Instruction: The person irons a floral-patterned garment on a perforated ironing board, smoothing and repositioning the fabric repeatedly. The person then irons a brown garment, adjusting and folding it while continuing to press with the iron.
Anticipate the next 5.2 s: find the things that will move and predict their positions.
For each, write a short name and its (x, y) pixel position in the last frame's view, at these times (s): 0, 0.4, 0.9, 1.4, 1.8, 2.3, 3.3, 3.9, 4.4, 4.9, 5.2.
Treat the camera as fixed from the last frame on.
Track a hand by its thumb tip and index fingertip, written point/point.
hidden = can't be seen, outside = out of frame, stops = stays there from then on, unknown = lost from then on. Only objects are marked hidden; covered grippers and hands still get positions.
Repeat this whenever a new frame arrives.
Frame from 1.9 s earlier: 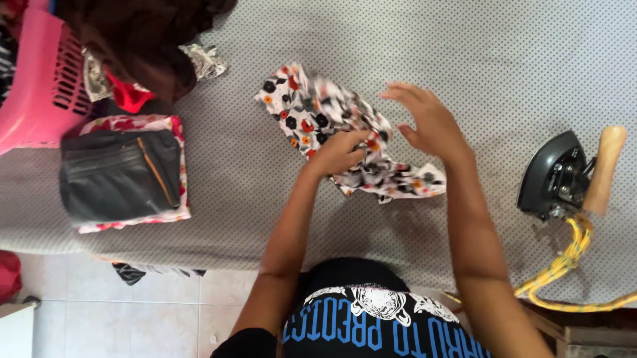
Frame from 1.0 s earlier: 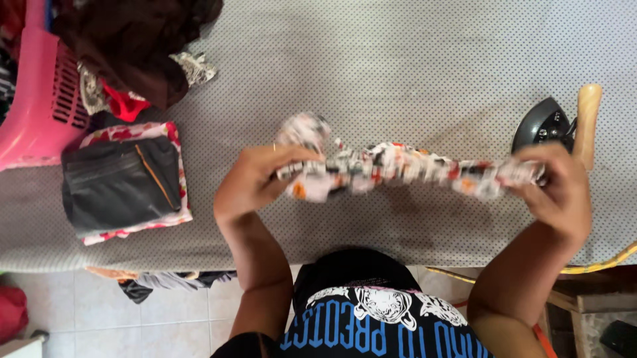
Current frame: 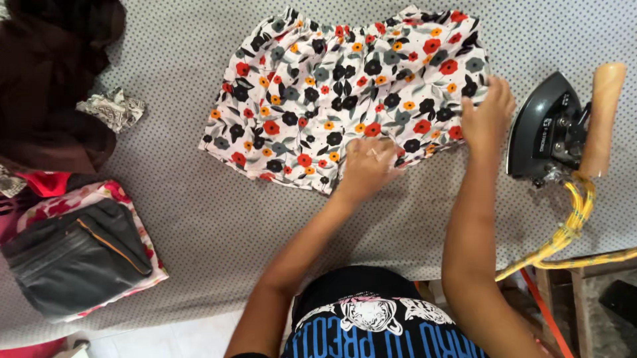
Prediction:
floral-patterned shorts: (343, 99) (365, 117) (331, 145) stops
black iron with wooden handle: (557, 127) (557, 127) (534, 136) (466, 193) (471, 137) (442, 131) (393, 160) (374, 166) (365, 181) (415, 168) (430, 151)
left hand: (397, 169)/(390, 141) (392, 178)/(394, 175) (364, 185)/(364, 168) (361, 180)/(351, 157) (359, 177)/(343, 154) (355, 180)/(342, 169) (340, 113)/(336, 90) (330, 173)/(323, 157) (317, 161)/(302, 144) (347, 173)/(344, 153) (342, 174)/(347, 160)
right hand: (464, 100)/(489, 75) (510, 122)/(520, 103) (545, 124)/(575, 120) (476, 157)/(496, 161) (483, 94)/(504, 90) (464, 94)/(477, 81) (423, 135)/(428, 120) (407, 136)/(404, 116) (390, 144)/(385, 122) (443, 134)/(455, 111) (457, 118)/(453, 96)

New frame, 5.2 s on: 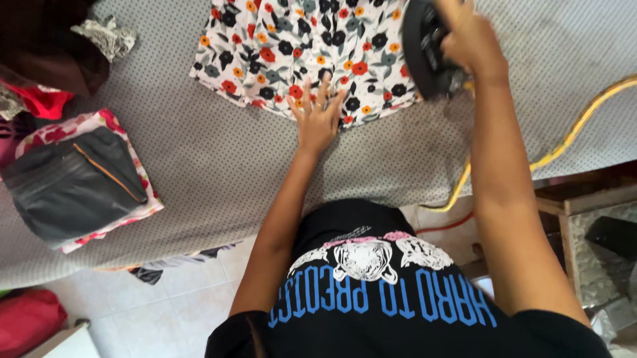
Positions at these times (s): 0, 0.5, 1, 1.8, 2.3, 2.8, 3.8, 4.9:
floral-patterned shorts: (326, 52) (326, 52) (326, 52) (326, 52) (326, 52) (326, 52) (330, 14) (374, 8)
black iron with wooden handle: (433, 45) (394, 28) (375, 59) (411, 27) (461, 51) (447, 105) (369, 32) (329, 14)
left hand: (340, 110)/(344, 94) (338, 112)/(336, 109) (335, 113)/(338, 97) (335, 110)/(338, 98) (336, 110)/(337, 101) (323, 99)/(322, 83) outside outside
right hand: (455, 40)/(451, 16) (405, 21)/(420, 7) (388, 48)/(395, 30) (432, 14)/(441, 0) (486, 44)/(500, 31) (464, 100)/(465, 91) (381, 22)/(396, 17) (340, 1)/outside

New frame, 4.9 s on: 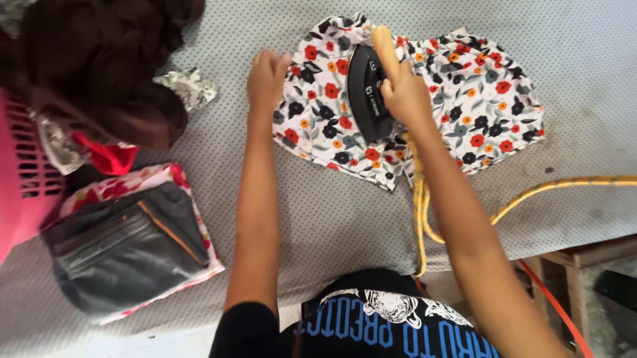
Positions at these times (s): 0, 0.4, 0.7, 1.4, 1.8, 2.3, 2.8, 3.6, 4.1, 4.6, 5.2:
floral-patterned shorts: (428, 99) (417, 108) (412, 132) (408, 126) (403, 121) (402, 120) (404, 108) (418, 136) (418, 136) (418, 136) (393, 119)
black iron with wooden handle: (373, 89) (350, 91) (347, 105) (318, 136) (298, 140) (321, 156) (392, 162) (472, 185) (538, 170) (580, 145) (606, 182)
left hand: (291, 59)/(280, 61) (270, 114)/(263, 116) (259, 112)/(255, 117) (250, 115)/(249, 120) (251, 110)/(248, 115) (242, 101)/(237, 107) (239, 101)/(228, 100) (389, 157)/(376, 131) (404, 178)/(405, 157) (343, 135)/(344, 123) (333, 13)/outside
right hand: (386, 80)/(403, 74) (368, 78)/(381, 66) (366, 87)/(366, 64) (341, 110)/(338, 90) (317, 114)/(310, 94) (339, 137)/(336, 115) (404, 144)/(410, 130) (473, 175)/(483, 153) (548, 161)/(551, 142) (561, 106)/(607, 79) (442, 44)/(451, 24)

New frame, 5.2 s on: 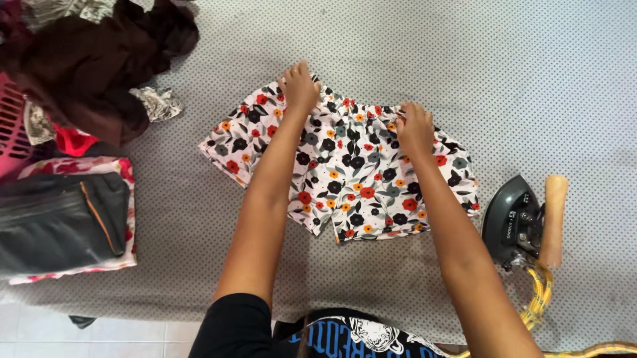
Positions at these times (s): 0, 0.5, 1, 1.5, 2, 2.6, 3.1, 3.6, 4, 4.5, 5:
floral-patterned shorts: (348, 164) (359, 178) (341, 206) (330, 248) (322, 247) (345, 240) (372, 214) (397, 231) (401, 234) (398, 228) (387, 205)
left hand: (317, 83)/(306, 64) (353, 129)/(340, 118) (347, 168)/(345, 151) (344, 186)/(327, 176) (331, 192)/(316, 170) (319, 225)/(323, 201) (282, 189)/(285, 182) (352, 276)/(356, 270) (359, 216)/(362, 209) (375, 186)/(381, 182) (329, 147)/(327, 141)
right hand: (399, 119)/(406, 105) (389, 133)/(398, 128) (353, 169)/(357, 151) (338, 172)/(348, 158) (323, 188)/(329, 177) (386, 199)/(391, 194) (479, 178)/(485, 165) (468, 211)/(478, 208) (457, 234)/(465, 230) (465, 240)/(474, 236) (479, 234)/(488, 228)

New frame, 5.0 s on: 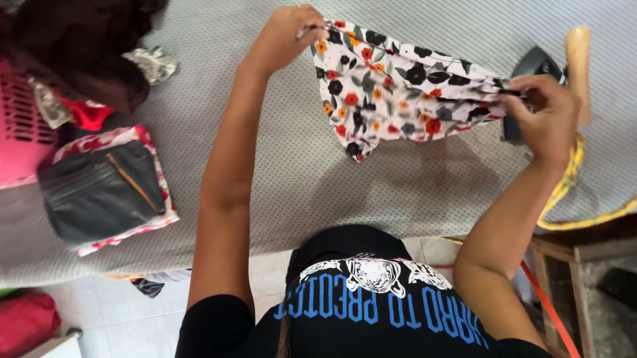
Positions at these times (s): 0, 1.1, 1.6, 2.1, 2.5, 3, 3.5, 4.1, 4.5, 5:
floral-patterned shorts: (398, 89) hidden (366, 68) (349, 81) (349, 81) (349, 81) (349, 81) (349, 81) (364, 78) (347, 88)
black iron with wooden handle: (545, 78) (545, 78) (545, 78) (525, 93) (503, 114) (360, 117) (360, 87) (348, 88) (342, 80) (342, 53)

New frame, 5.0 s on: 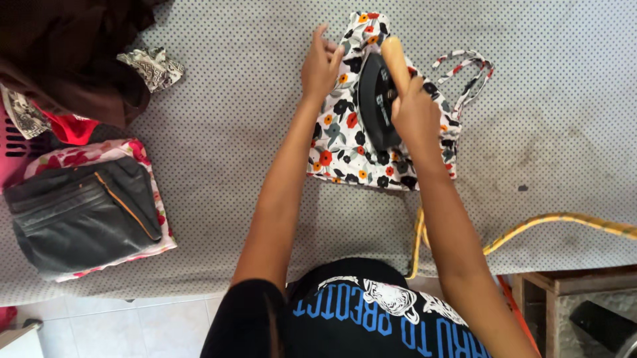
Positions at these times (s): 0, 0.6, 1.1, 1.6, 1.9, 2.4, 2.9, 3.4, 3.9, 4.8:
floral-patterned shorts: (368, 114) (374, 126) (379, 120) (384, 121) (378, 131) stops
black iron with wooden handle: (383, 97) (376, 82) (361, 154) (359, 140) (349, 178) (376, 101) (371, 128) (363, 99) (393, 106) (374, 162)
left hand: (343, 48)/(327, 28) (322, 148)/(304, 142) (309, 152)/(297, 155) (306, 150)/(302, 155) (307, 163)/(283, 139) (305, 166)/(306, 144) (336, 139)/(327, 113) (336, 141)/(317, 115) (327, 146)/(308, 121) (304, 149)/(286, 130)
right hand: (399, 98)/(415, 88) (392, 57)/(411, 40) (378, 136)/(381, 115) (375, 119)/(378, 100) (362, 158)/(364, 143) (396, 81)/(408, 67) (389, 111)/(403, 95) (380, 77)/(385, 58) (411, 83)/(416, 63) (388, 136)/(383, 126)

